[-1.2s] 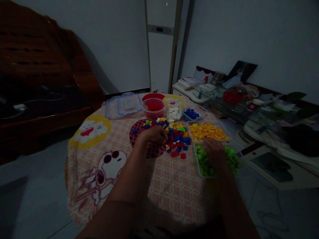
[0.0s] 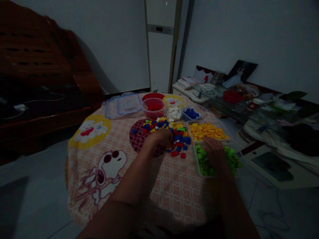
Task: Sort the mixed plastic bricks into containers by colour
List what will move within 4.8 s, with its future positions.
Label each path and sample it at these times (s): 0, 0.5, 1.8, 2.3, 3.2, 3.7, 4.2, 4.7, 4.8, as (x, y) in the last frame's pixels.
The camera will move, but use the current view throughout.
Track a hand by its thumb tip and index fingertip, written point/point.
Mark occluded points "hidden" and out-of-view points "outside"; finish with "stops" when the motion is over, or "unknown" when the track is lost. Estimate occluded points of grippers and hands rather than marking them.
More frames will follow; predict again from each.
small yellow brick: hidden hidden hidden hidden (164, 120) (164, 120) (164, 120) (168, 121) (174, 122)
left hand: (167, 149)/(169, 145) (165, 144)/(170, 144) (172, 127)/(175, 122) (163, 126)/(164, 125) (163, 124)/(164, 124) (165, 127)/(166, 126) (167, 127)/(166, 127) (168, 124)/(169, 124) (173, 125)/(174, 124)

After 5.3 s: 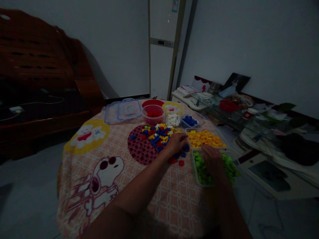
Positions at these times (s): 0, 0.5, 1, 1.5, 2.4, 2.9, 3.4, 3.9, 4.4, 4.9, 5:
small yellow brick: hidden hidden (167, 136) (167, 136) (171, 135) (169, 131) (189, 134) hidden hidden hidden hidden
small yellow brick: hidden hidden hidden hidden hidden hidden hidden hidden (172, 134) (190, 142) (190, 142)
left hand: (184, 141)/(188, 138) (162, 139)/(165, 139) (162, 136)/(164, 136) (164, 136)/(169, 134) (167, 136)/(172, 134) (167, 132)/(169, 130) (186, 142)/(190, 133) (165, 132)/(168, 129) (171, 136)/(171, 135) (188, 144)/(189, 144) (189, 145)/(190, 145)

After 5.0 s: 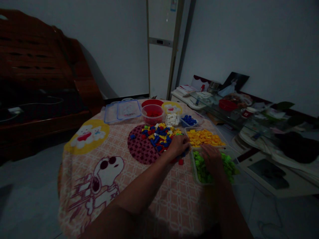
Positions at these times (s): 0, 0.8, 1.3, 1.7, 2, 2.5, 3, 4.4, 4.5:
left hand: (189, 144)/(190, 144) (152, 130)/(155, 128) (152, 134)/(153, 131) (153, 133)/(154, 133) (160, 137)/(161, 137) (161, 138)/(164, 137) (162, 135)/(165, 133) (150, 141)/(153, 139) (150, 140)/(153, 140)

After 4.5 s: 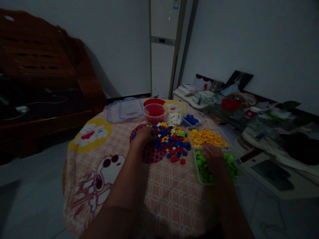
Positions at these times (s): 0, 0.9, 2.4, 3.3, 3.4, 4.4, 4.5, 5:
left hand: (152, 139)/(155, 139) (155, 135)/(155, 136) (179, 134)/(182, 131) (175, 143)/(177, 142) (175, 143)/(177, 142) (189, 141)/(194, 136) (192, 145)/(198, 140) (169, 137)/(170, 137)

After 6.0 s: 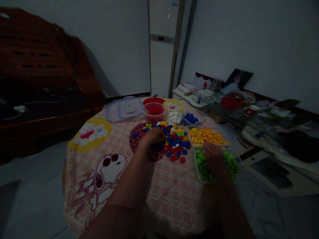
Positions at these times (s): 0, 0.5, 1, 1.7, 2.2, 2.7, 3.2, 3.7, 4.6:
small yellow brick: hidden (167, 133) (187, 134) hidden hidden hidden hidden hidden hidden
small yellow brick: hidden hidden hidden hidden hidden (174, 129) (188, 135) (187, 136) (190, 137)
left hand: (160, 141)/(164, 141) (166, 133)/(166, 134) (185, 137)/(189, 133) (163, 137)/(166, 136) (163, 134)/(164, 134) (173, 132)/(175, 131) (185, 136)/(188, 134) (185, 136)/(187, 134) (189, 139)/(193, 136)
right hand: (205, 150)/(201, 145) (205, 150)/(201, 145) (205, 150)/(201, 145) (205, 150)/(201, 145) (202, 154)/(200, 154) (210, 144)/(208, 139) (209, 150)/(206, 150) (206, 153)/(203, 155) (208, 149)/(203, 145)

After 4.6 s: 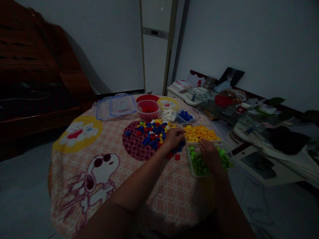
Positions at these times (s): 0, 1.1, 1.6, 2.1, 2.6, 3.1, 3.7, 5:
small yellow brick: hidden hidden (165, 129) (184, 130) hidden hidden hidden hidden
left hand: (184, 136)/(187, 133) (159, 136)/(162, 136) (164, 131)/(166, 130) (183, 133)/(185, 128) (166, 141)/(167, 139) (149, 138)/(155, 137) (153, 138)/(155, 137) (154, 132)/(157, 132)

